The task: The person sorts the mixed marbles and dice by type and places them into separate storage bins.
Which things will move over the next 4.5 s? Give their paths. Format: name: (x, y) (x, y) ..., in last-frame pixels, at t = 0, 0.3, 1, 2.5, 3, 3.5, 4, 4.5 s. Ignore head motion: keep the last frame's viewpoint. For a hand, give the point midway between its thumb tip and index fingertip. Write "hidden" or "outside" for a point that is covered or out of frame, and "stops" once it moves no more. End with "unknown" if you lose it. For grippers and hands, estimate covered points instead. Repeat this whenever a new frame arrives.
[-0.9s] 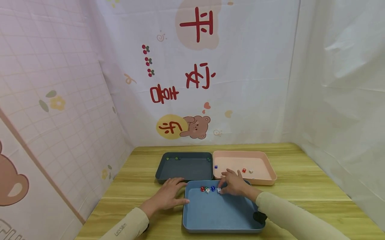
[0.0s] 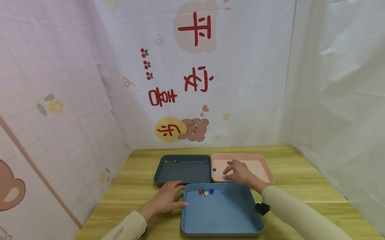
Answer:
white die: (223, 176) (233, 168) (250, 162) hidden (250, 171) stops
right hand: (225, 179) (234, 170) (251, 164) (236, 163) (221, 177) (213, 187) (212, 190) (211, 193)

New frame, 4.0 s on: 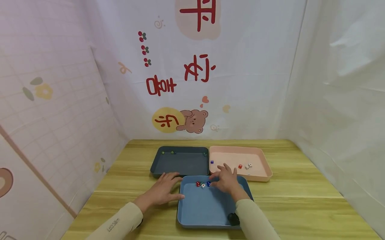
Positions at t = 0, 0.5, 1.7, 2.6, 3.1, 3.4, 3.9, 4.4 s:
blue die: (209, 183) (209, 185) (208, 186) (210, 178) (212, 172) (216, 165) (224, 160) (229, 161)
right hand: (210, 184) (210, 187) (209, 189) (211, 182) (214, 175) (217, 168) (225, 162) (231, 163)

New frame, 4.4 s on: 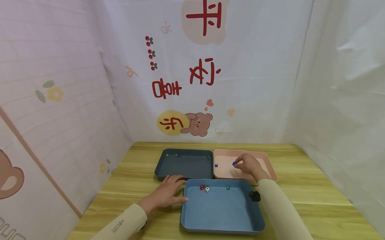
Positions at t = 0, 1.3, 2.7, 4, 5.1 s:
right hand: (235, 166) (226, 158) (206, 187) (209, 193) (209, 189)

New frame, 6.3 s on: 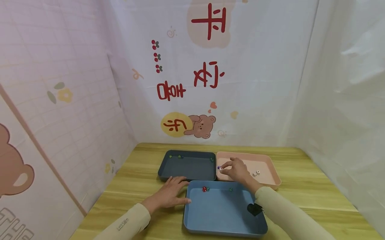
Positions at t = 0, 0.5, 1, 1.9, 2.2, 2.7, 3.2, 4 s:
white die: (221, 169) (236, 162) (247, 161) (239, 170) stops
right hand: (222, 172) (237, 163) (248, 163) (245, 155) (239, 155) (221, 162) (208, 183) (206, 192)

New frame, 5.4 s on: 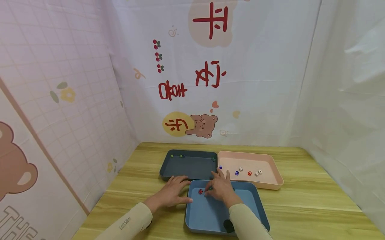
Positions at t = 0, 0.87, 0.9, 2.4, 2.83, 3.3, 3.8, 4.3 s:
red die: (200, 191) (202, 189) (202, 189) (262, 168) (267, 169) stops
right hand: (206, 194) (202, 192) (202, 191) (262, 169) (269, 171) (272, 167) (262, 170) (256, 177)

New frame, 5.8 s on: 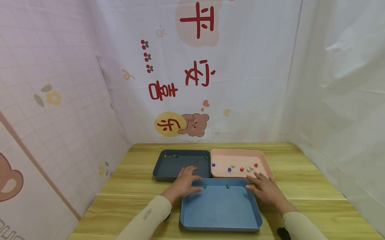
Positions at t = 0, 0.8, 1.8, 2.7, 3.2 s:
green glass marble: (204, 187) (204, 187) (202, 182) (185, 150) hidden
left hand: (203, 187) (205, 190) (203, 186) (186, 151) (183, 152)

